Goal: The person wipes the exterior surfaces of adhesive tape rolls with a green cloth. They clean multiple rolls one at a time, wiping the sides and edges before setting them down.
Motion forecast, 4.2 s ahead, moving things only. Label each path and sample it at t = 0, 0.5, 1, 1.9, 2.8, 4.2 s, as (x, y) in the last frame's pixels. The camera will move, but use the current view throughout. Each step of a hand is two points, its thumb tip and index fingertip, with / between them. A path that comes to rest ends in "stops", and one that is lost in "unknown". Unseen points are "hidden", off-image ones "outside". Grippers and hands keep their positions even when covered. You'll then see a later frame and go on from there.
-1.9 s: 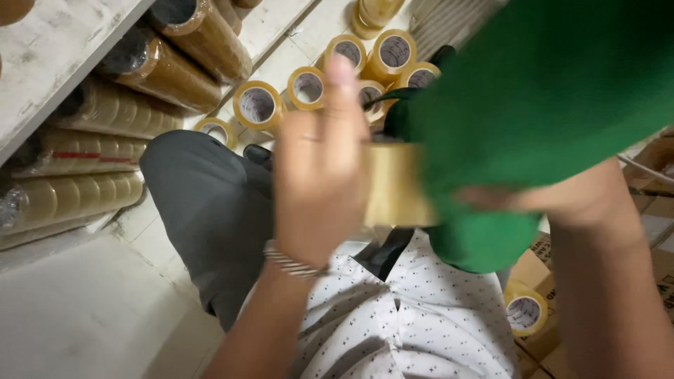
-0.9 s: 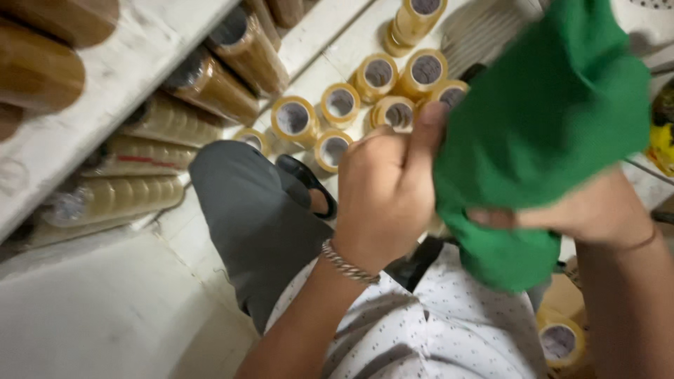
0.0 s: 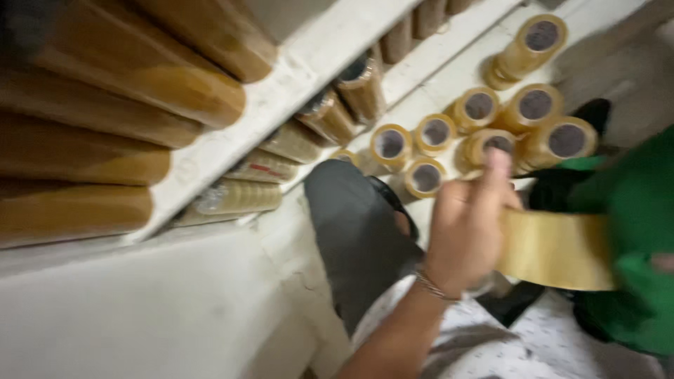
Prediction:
green cloth: outside outside outside (657, 214) outside (625, 231)
wide clear tape roll: (553, 247) (619, 231) (587, 238) (543, 253) (593, 280) hidden
left hand: (507, 161)/(501, 224) (608, 131)/(564, 212) (548, 154)/(535, 225) (538, 163)/(519, 228) (604, 198)/(561, 246) (536, 181)/(525, 224)

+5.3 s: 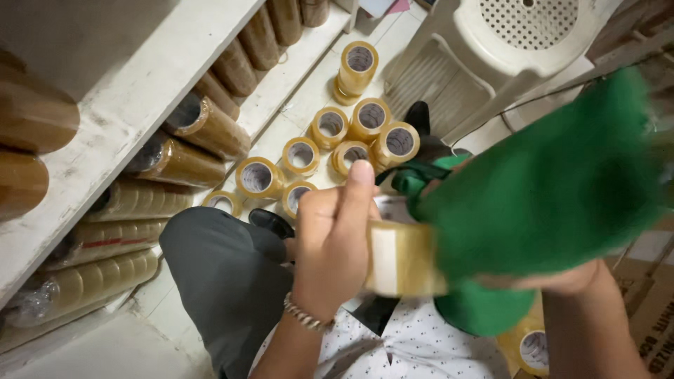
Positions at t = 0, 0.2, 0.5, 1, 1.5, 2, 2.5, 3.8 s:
green cloth: (532, 205) (472, 218) (478, 201) (440, 226) (478, 215) (458, 195) (495, 164) (464, 195)
wide clear tape roll: (402, 253) (382, 264) (373, 269) (375, 277) (377, 285) (362, 268) (370, 267) (367, 263)
left hand: (369, 177)/(359, 244) (361, 188)/(356, 254) (341, 205)/(347, 252) (354, 197)/(354, 259) (334, 202)/(353, 263) (332, 194)/(339, 256) (295, 186)/(344, 245) (325, 192)/(353, 244)
right hand: (492, 286)/(483, 236) (454, 295)/(448, 202) (449, 277)/(433, 199) (440, 303)/(420, 214) (459, 289)/(443, 227) (429, 257)/(418, 187) (472, 249)/(454, 184) (456, 263)/(439, 215)

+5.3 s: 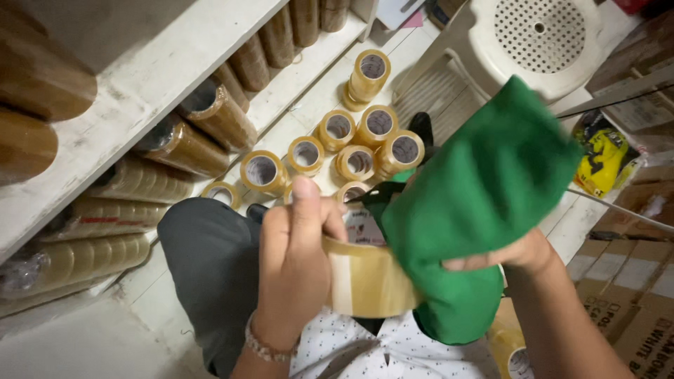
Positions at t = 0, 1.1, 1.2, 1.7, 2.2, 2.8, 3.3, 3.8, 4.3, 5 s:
green cloth: (474, 205) (450, 228) (482, 219) (491, 205) (495, 192) (425, 174) (377, 183) (353, 150) stops
wide clear tape roll: (365, 268) (374, 283) (387, 278) (394, 272) (396, 260) (305, 172) (324, 167) (351, 172) (435, 142) outside
left hand: (320, 189)/(348, 257) (354, 197)/(356, 262) (341, 195)/(354, 268) (330, 191)/(361, 261) (350, 177)/(361, 251) (210, 152)/(265, 173) (285, 181)/(295, 183) (340, 185)/(335, 190) (447, 172)/(403, 117) (458, 9)/outside
right hand: (444, 280)/(442, 234) (435, 306)/(433, 245) (452, 295)/(448, 251) (471, 279)/(463, 242) (465, 274)/(454, 209) (435, 150)/(433, 148) (378, 163)/(386, 169) (389, 146)/(378, 145) (480, 171)/(453, 109) (470, 48)/outside

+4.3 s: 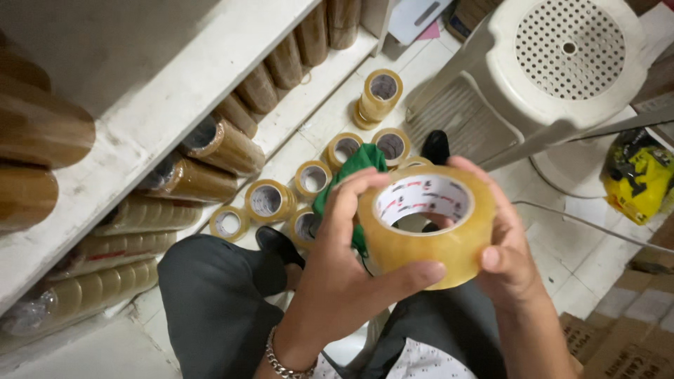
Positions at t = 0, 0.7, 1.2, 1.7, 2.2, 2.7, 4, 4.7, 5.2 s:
green cloth: (353, 174) (353, 174) (353, 174) (353, 174) (353, 174) (353, 174) (355, 194) (362, 179) (388, 165)
wide clear tape roll: (425, 223) (445, 33) outside outside outside outside hidden hidden hidden
left hand: (435, 274)/(390, 189) (452, 69)/(383, 4) (392, 11)/outside outside outside outside (360, 213)/(347, 179) (363, 204)/(351, 166) (387, 157)/(366, 132)
right hand: (480, 259)/(454, 164) (472, 101)/(478, 16) (414, 50)/outside (386, 5)/outside outside outside (370, 229)/(381, 221) (369, 172)/(377, 132) (397, 172)/(390, 177)

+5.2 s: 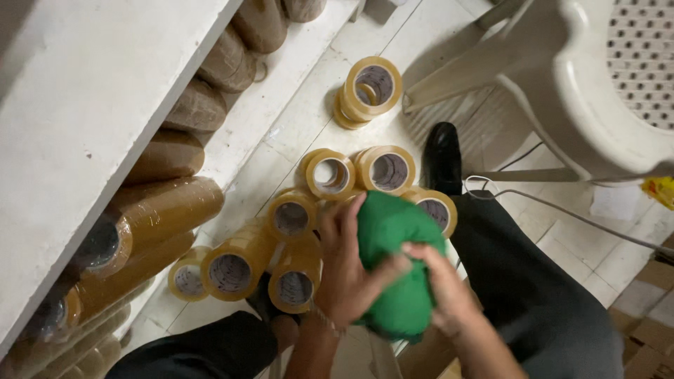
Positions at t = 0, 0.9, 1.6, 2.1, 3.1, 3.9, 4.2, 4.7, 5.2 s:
green cloth: (398, 263) (399, 244) (409, 264) (473, 361) outside outside outside outside outside
clear tape roll: (331, 175) (328, 176) (359, 233) outside outside outside outside outside outside
left hand: (396, 259)/(358, 201) (337, 206)/(339, 199) (364, 246)/(363, 239) outside outside outside outside outside outside
right hand: (407, 253)/(395, 243) (400, 232)/(412, 206) (407, 259)/(424, 220) (464, 367)/(466, 306) outside outside outside outside outside

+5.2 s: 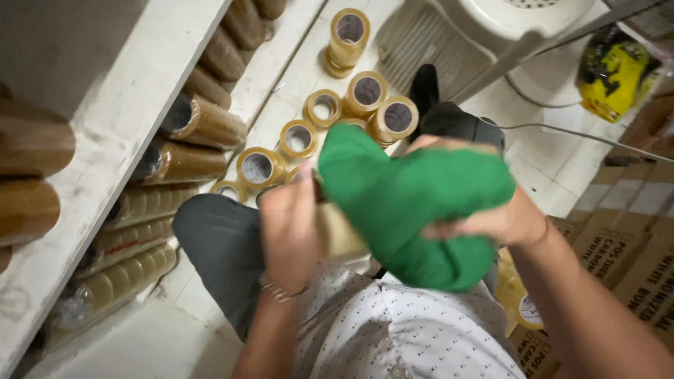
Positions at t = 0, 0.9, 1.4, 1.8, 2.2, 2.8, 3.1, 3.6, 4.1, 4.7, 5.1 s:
green cloth: (416, 205) (446, 178) (451, 187) (466, 142) (427, 195) (452, 192) (447, 197) (424, 219) (458, 212) (420, 224) (406, 238)
clear tape roll: (339, 230) (389, 210) (379, 217) (341, 170) (353, 200) (371, 193) (369, 201) (350, 220) (378, 225) hidden hidden
left hand: (305, 177)/(318, 226) (355, 168)/(363, 207) (317, 147)/(364, 197) (292, 141)/(315, 189) (318, 157)/(344, 194) (329, 148)/(358, 202) (324, 155)/(355, 213) (319, 163)/(323, 221) (319, 168)/(355, 219) (318, 165)/(352, 217) (313, 172)/(339, 235)
right hand: (427, 241)/(413, 179) (456, 188)/(439, 152) (463, 195)/(431, 134) (468, 164)/(483, 100) (423, 204)/(431, 147) (424, 189)/(444, 114) (433, 200)/(432, 145) (409, 224)/(399, 141) (454, 207)/(426, 160) (406, 216)/(412, 144) (393, 248)/(383, 154)

